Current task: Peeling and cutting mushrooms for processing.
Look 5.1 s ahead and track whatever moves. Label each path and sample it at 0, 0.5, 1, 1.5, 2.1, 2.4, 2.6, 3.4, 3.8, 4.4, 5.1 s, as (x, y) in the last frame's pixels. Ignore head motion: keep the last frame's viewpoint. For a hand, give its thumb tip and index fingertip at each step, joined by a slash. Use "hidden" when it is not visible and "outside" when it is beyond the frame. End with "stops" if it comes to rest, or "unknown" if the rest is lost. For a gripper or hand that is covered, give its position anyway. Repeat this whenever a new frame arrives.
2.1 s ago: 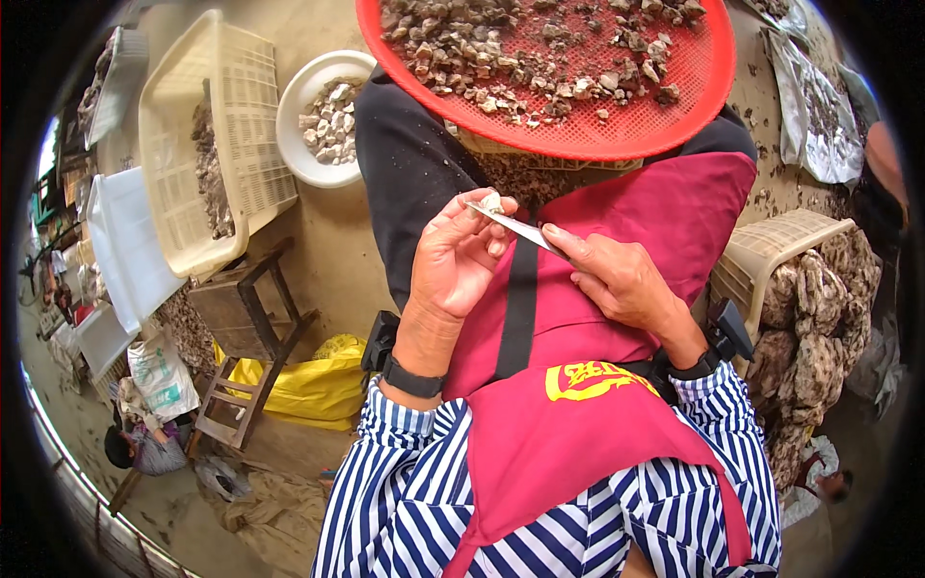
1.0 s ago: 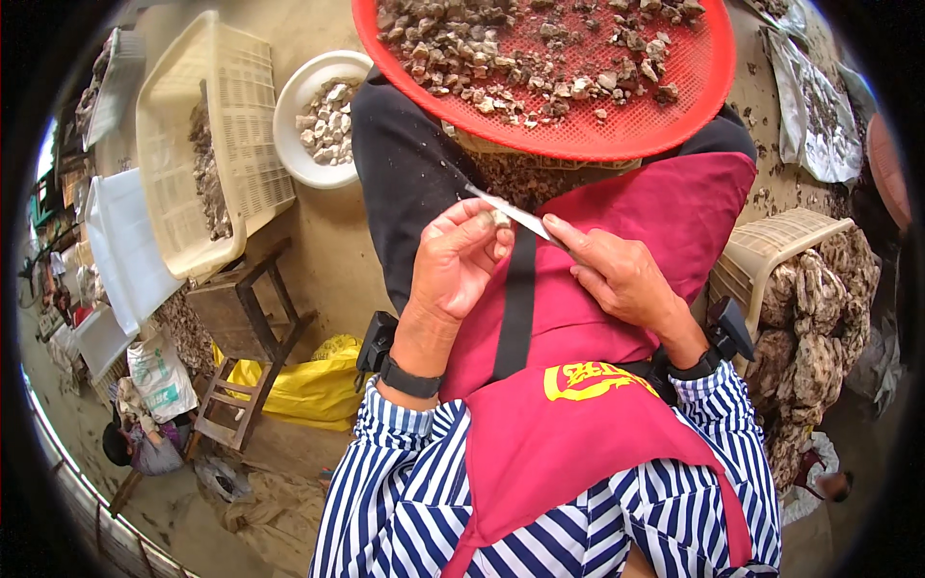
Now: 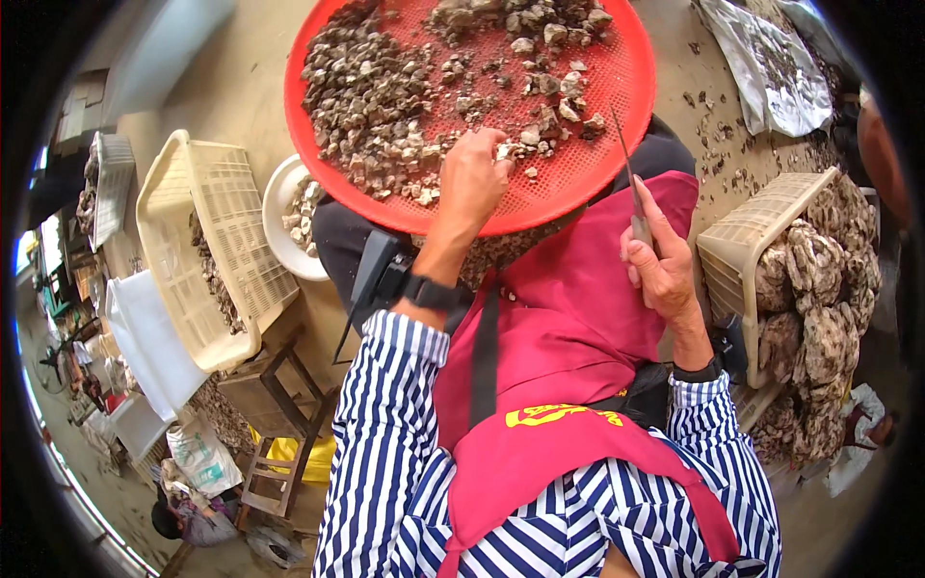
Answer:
small steel knife: (634, 192) (626, 213) (504, 261) (498, 278) (493, 298) (487, 308) (487, 306) (488, 299) (491, 309) (488, 292) (491, 295)
small whitish mushroom piece: (503, 150) (484, 174) (447, 248) (451, 276) (428, 288) (427, 294) (429, 295) (436, 297) (432, 304) (440, 306) (446, 308)
left hand: (504, 158)/(501, 135) (478, 177)/(472, 165) (432, 259)/(428, 236) (450, 289)/(438, 251) (439, 306)/(420, 274) (435, 310)/(416, 280) unknown
right hand: (635, 241)/(636, 183) (625, 243)/(620, 183) (540, 310)/(516, 255) (526, 316)/(500, 263) (535, 324)/(499, 294) (533, 325)/(499, 296) (533, 328)/(498, 301) (534, 320)/(502, 285) (536, 334)/(498, 304) (538, 323)/(500, 285) (535, 335)/(502, 290)

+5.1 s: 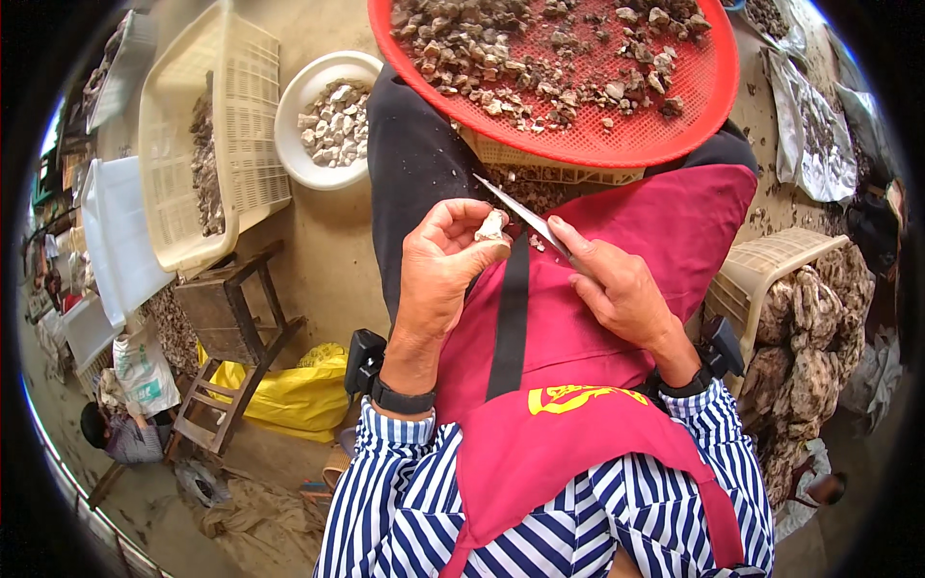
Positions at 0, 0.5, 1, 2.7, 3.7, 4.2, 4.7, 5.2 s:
small steel knife: (542, 228) (540, 228) (546, 226) (538, 247) (532, 246) (529, 245) (528, 237) (530, 249)
small whitish mushroom piece: (491, 227) (489, 226) (480, 218) (479, 211) (485, 213) (492, 222) (489, 216) (483, 211)
left hand: (505, 246)/(486, 209) (503, 246)/(484, 209) (487, 236)/(475, 202) (464, 213)/(478, 200) (484, 223)/(479, 203) (494, 232)/(490, 210) (479, 226)/(478, 202) (478, 227)/(466, 195)

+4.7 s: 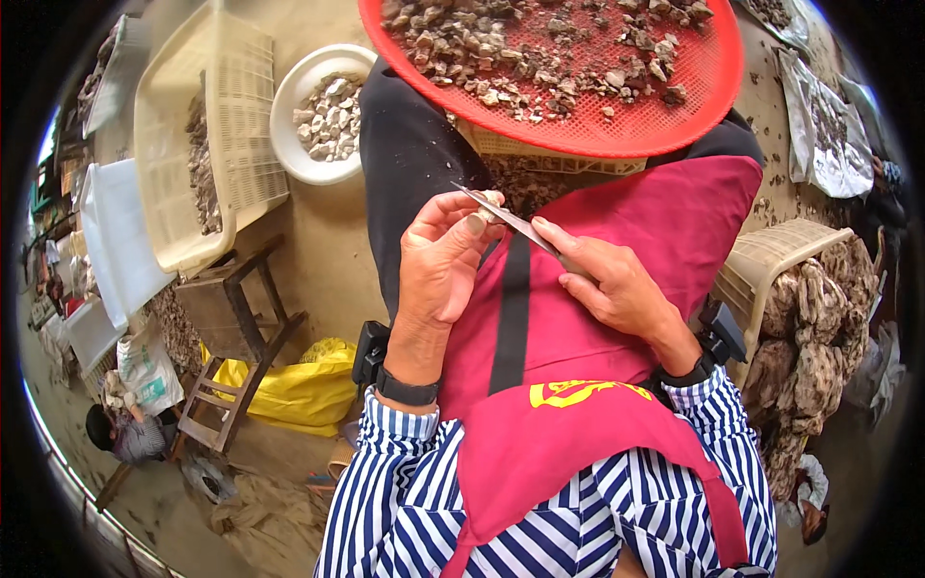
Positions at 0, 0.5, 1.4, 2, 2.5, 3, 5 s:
small steel knife: (528, 230) (530, 242) (542, 229) (552, 247) (548, 240) (552, 242) (550, 220)
left hand: (476, 219)/(475, 195) (476, 220)/(463, 188) (484, 227)/(479, 193) (476, 218)/(459, 188) (477, 213)/(460, 186) (482, 218)/(476, 182) (488, 227)/(499, 209)
right hand: (566, 281)/(542, 218) (576, 288)/(547, 229) (578, 275)/(558, 219) (599, 293)/(570, 238) (589, 285)/(567, 235) (596, 289)/(570, 236) (585, 269)/(564, 217)

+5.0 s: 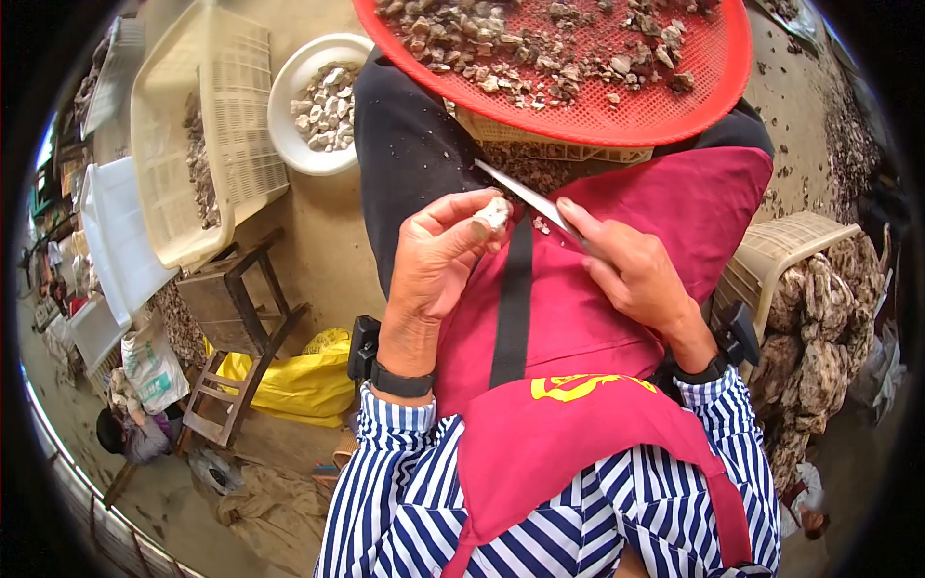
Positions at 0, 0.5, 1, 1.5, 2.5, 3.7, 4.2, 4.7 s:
small steel knife: (549, 211) (543, 221) (539, 219) (544, 230) (551, 216) (551, 236) (553, 218) (560, 240)
left hand: (485, 219)/(496, 200) (478, 220)/(497, 203) (474, 215)/(493, 192) (474, 215)/(498, 191) (479, 211)/(473, 192) (490, 220)/(478, 201) (498, 220)/(474, 182) (493, 220)/(468, 176)
right hand: (586, 260)/(564, 207) (585, 270)/(562, 216) (581, 269)/(556, 214) (587, 276)/(561, 223) (594, 264)/(572, 208) (595, 285)/(564, 232) (593, 273)/(571, 218) (606, 288)/(576, 231)

